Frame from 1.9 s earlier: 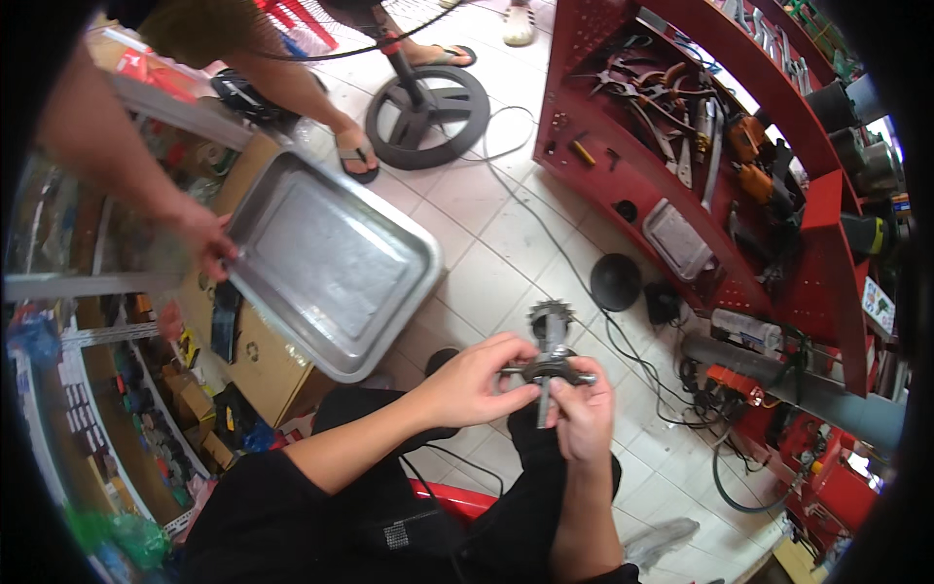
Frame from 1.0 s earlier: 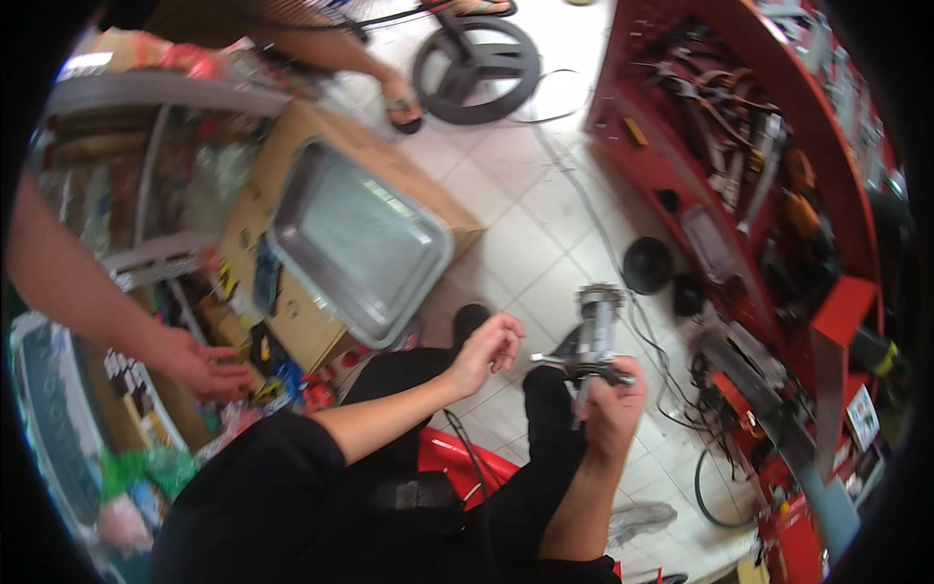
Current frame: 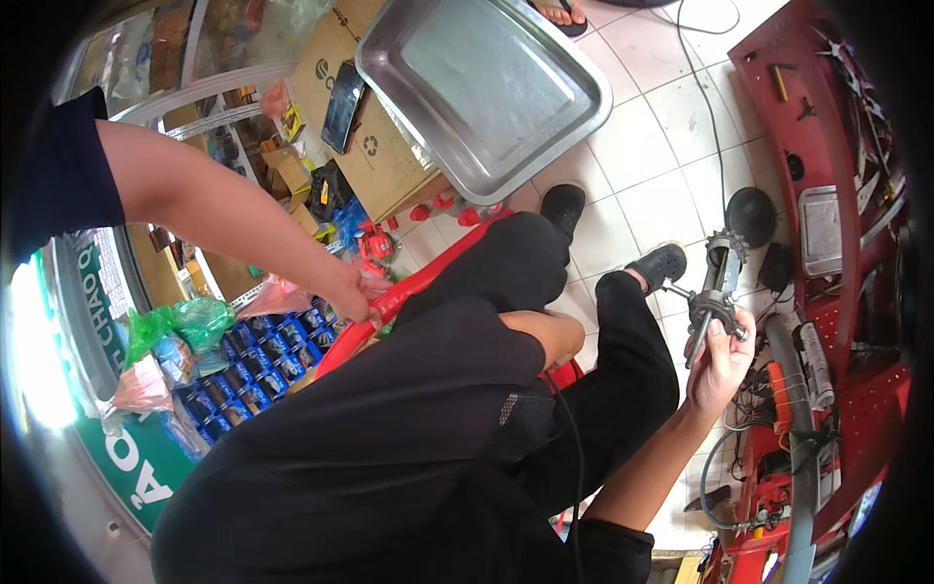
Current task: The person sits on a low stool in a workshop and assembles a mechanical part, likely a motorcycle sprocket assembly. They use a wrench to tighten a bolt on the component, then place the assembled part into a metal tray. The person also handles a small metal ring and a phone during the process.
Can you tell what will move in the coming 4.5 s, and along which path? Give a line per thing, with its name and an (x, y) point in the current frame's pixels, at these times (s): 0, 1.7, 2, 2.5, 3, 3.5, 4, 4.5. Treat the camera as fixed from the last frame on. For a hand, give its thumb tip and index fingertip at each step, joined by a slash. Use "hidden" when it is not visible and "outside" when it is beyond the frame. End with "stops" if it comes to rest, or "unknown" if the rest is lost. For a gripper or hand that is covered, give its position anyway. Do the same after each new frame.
metal sprocket hub assembly with ring clamp: (718, 289) (724, 302) (692, 386) (682, 368) (682, 346) (671, 333) (680, 364) (684, 324)
steel bolt: (676, 291) (696, 272) (689, 295) (675, 330) hidden hidden hidden hidden
steel bolt: (738, 333) (726, 341) (687, 422) (679, 397) hidden hidden hidden hidden
red plastic chair: (558, 380) hidden (523, 338) stops
left hand: (505, 364)/(505, 344) (693, 290)/(697, 294) (697, 270)/(705, 266) (673, 342)/(690, 340) (690, 319)/(687, 337) (681, 295)/(681, 313) (676, 312)/(679, 317) (688, 281)/(684, 299)
right hand: (716, 320)/(729, 304) (718, 318)/(731, 307) (688, 410)/(705, 401) (677, 388)/(690, 378) (678, 356)/(691, 349) (666, 358)/(673, 354) (683, 371)/(688, 366) (682, 351)/(686, 349)

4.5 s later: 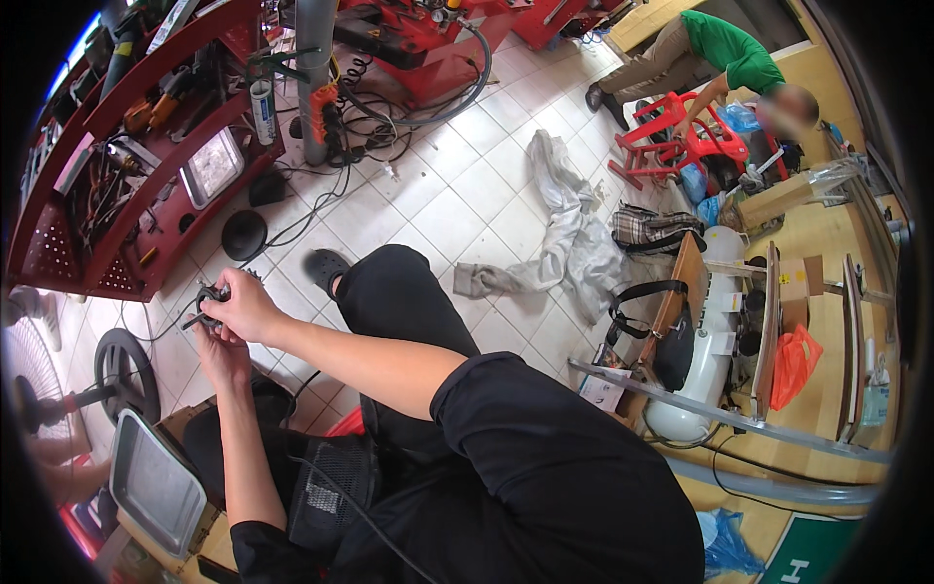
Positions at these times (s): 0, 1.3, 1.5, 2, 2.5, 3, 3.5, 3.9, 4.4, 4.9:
metal sprocket hub assembly with ring clamp: (213, 304) (208, 308) (210, 309) (225, 309) (215, 311) (216, 337) (234, 361) (244, 371) stops
steel bolt: hidden hidden hidden (204, 327) hidden hidden hidden (230, 387) stops
left hand: (195, 319)/(211, 310) (192, 324)/(204, 313) (189, 322)/(200, 309) (201, 324)/(204, 307) (187, 329)/(198, 327) (206, 351)/(206, 344) (218, 376)/(234, 385) (236, 391)/(244, 398) (233, 389)/(242, 396) (231, 387)/(245, 406)
right hand: (205, 301)/(218, 290) (202, 304)/(215, 296) (206, 301)/(218, 292) (214, 298)/(221, 291) (209, 303)/(217, 298) (215, 330)/(222, 320) (233, 352)/(241, 346) (241, 362)/(251, 356) stops

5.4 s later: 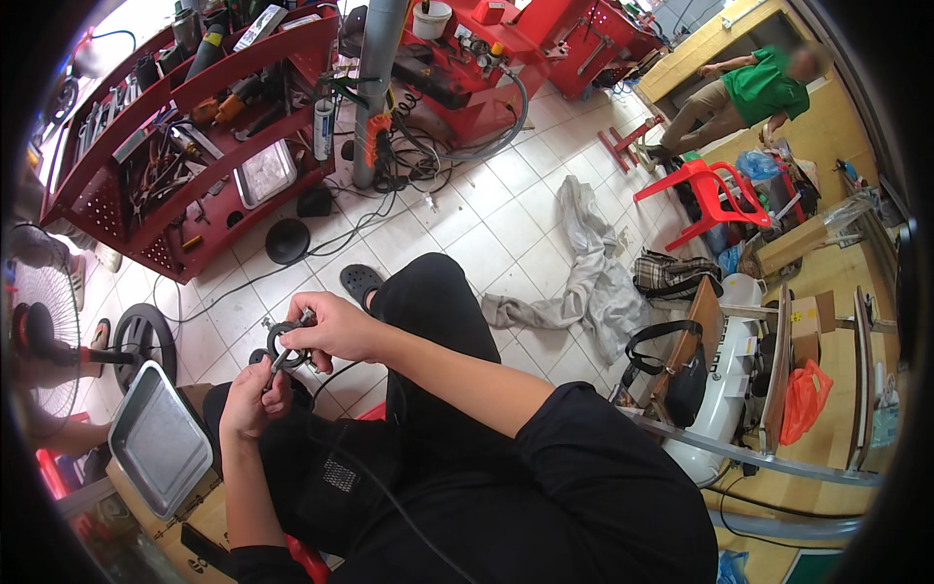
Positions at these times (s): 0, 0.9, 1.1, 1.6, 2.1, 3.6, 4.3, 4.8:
metal sprocket hub assembly with ring clamp: (289, 343) (297, 338) (298, 333) (285, 329) (307, 322) (150, 444) (202, 354) (227, 337)
steel bolt: (274, 366) (276, 366) (270, 368) (268, 361) (258, 371) hidden (144, 436) (144, 436)
steel bolt: hidden (314, 308) (313, 302) (316, 326) (332, 300) (144, 418) (202, 324) (239, 311)
left hand: (262, 355)/(280, 385) (279, 354)/(293, 372) (288, 357)/(289, 352) (267, 353)/(287, 374) (282, 367)/(271, 359) (166, 444)/(121, 440) (217, 345)/(177, 331) (247, 339)/(205, 317)
right hand: (286, 340)/(296, 331) (296, 329)/(303, 321) (294, 322)/(302, 316) (295, 350)/(297, 332) (314, 310)/(315, 299) (138, 435)/(139, 429) (195, 310)/(213, 319) (237, 313)/(247, 316)

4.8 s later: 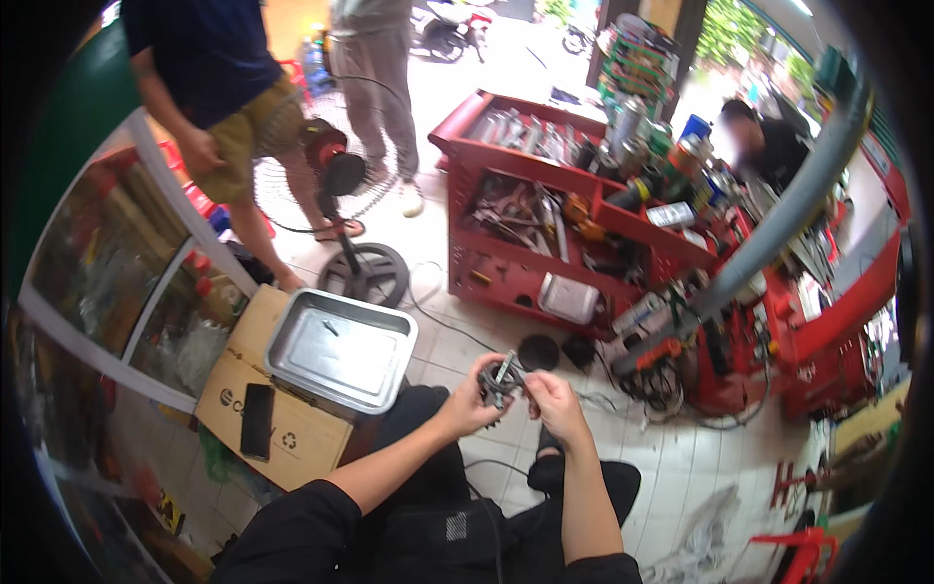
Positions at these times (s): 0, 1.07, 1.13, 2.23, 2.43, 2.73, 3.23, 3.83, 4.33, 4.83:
metal sprocket hub assembly with ring clamp: (499, 384) (521, 416) (523, 397) (500, 389) (497, 384) stops
steel bolt: (525, 383) (552, 418) (551, 403) (545, 398) (543, 397) (542, 397) (546, 399) (538, 397) (541, 395) (545, 398)
left hand: (510, 400)/(500, 358) (524, 422)/(524, 380) (528, 418)/(529, 377) (507, 408)/(510, 368) (507, 404)/(508, 364) stops
right hand: (526, 383)/(524, 389) (553, 411)/(553, 394) (552, 407)/(550, 394) (540, 401)/(535, 397) (546, 402)/(541, 403) (545, 402)/(543, 396) (545, 413)/(540, 399) (541, 400)/(538, 397) (538, 406)/(539, 404) (548, 400)/(541, 403)

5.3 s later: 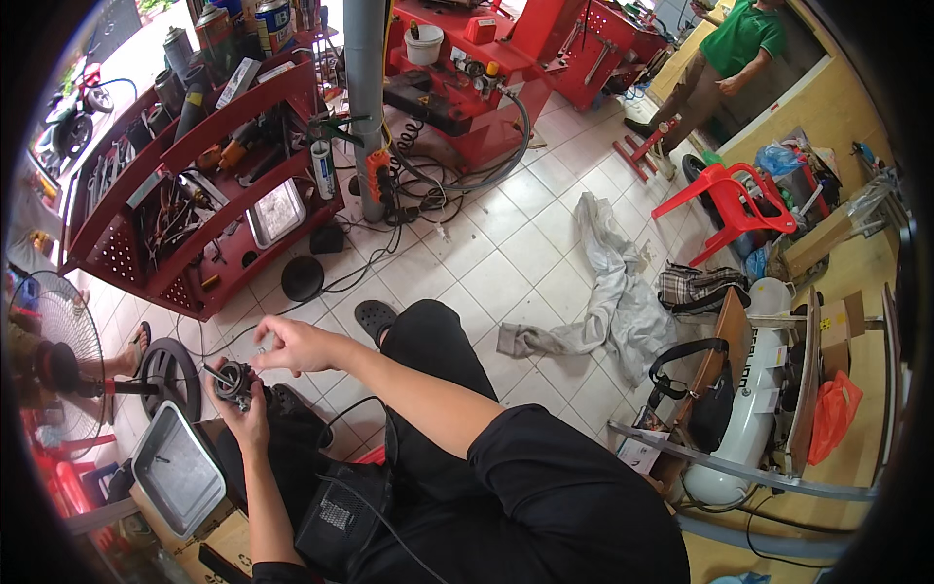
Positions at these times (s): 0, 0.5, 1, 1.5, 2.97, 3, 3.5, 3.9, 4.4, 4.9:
metal sprocket hub assembly with ring clamp: (233, 383) (238, 382) (240, 383) (238, 383) (265, 377) (263, 379) (229, 406) (199, 452) (173, 492) (175, 486)
steel bolt: (260, 358) (260, 363) (268, 355) (265, 356) (283, 351) (283, 351) (241, 372) (188, 409) (162, 444) hidden
left hand: (255, 384)/(222, 361) (259, 384)/(225, 360) (264, 386)/(229, 360) (261, 386)/(228, 361) (283, 378)/(251, 348) (280, 379)/(252, 349) (246, 401)/(207, 366) (179, 439)/(177, 408) (152, 486)/(163, 472) (158, 481)/(161, 479)
right hand: (256, 357)/(264, 355) (256, 362)/(259, 349) (255, 358)/(269, 365) (252, 354)/(268, 367) (284, 357)/(286, 348) (282, 358)/(283, 349) (229, 365)/(259, 378) (187, 421)/(189, 407) (164, 448)/(163, 436) (198, 459)/(200, 456)

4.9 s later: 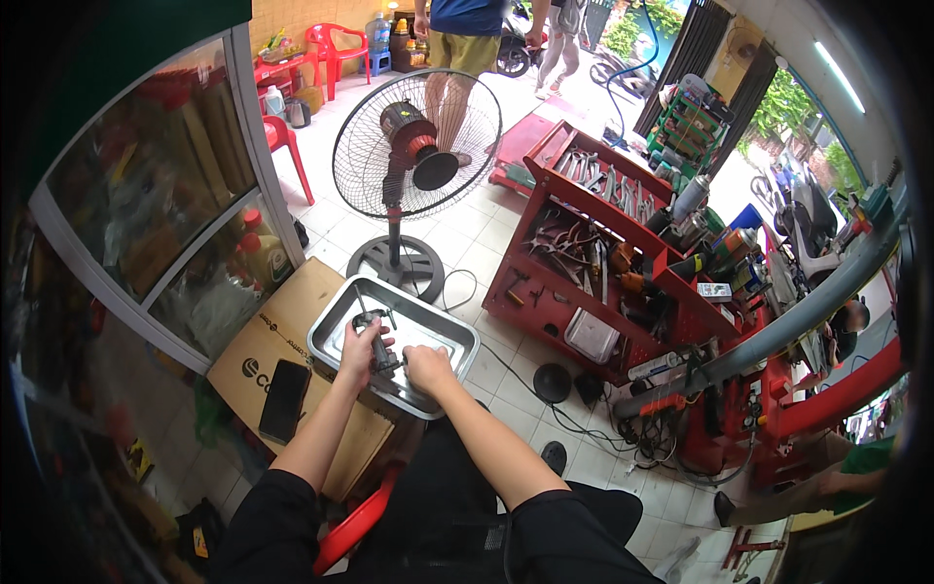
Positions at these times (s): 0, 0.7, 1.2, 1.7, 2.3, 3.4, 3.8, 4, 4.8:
metal sprocket hub assembly with ring clamp: (376, 340) (399, 351) (407, 364) stops
left hand: (379, 320)/(372, 318) (417, 359)/(385, 332) (391, 360)/(394, 348) (386, 355)/(385, 351) (378, 344)/(378, 356) (380, 349)/(384, 348) (382, 348)/(384, 346) (379, 350)/(380, 349) (380, 343)/(374, 353)
right hand: (412, 362)/(411, 361) (420, 360)/(418, 356) (431, 358)/(428, 355) (424, 355)/(422, 367) (418, 360)/(418, 353) (418, 356)/(418, 351) (420, 356)/(419, 352) (418, 357)/(417, 352) (420, 364)/(418, 358)

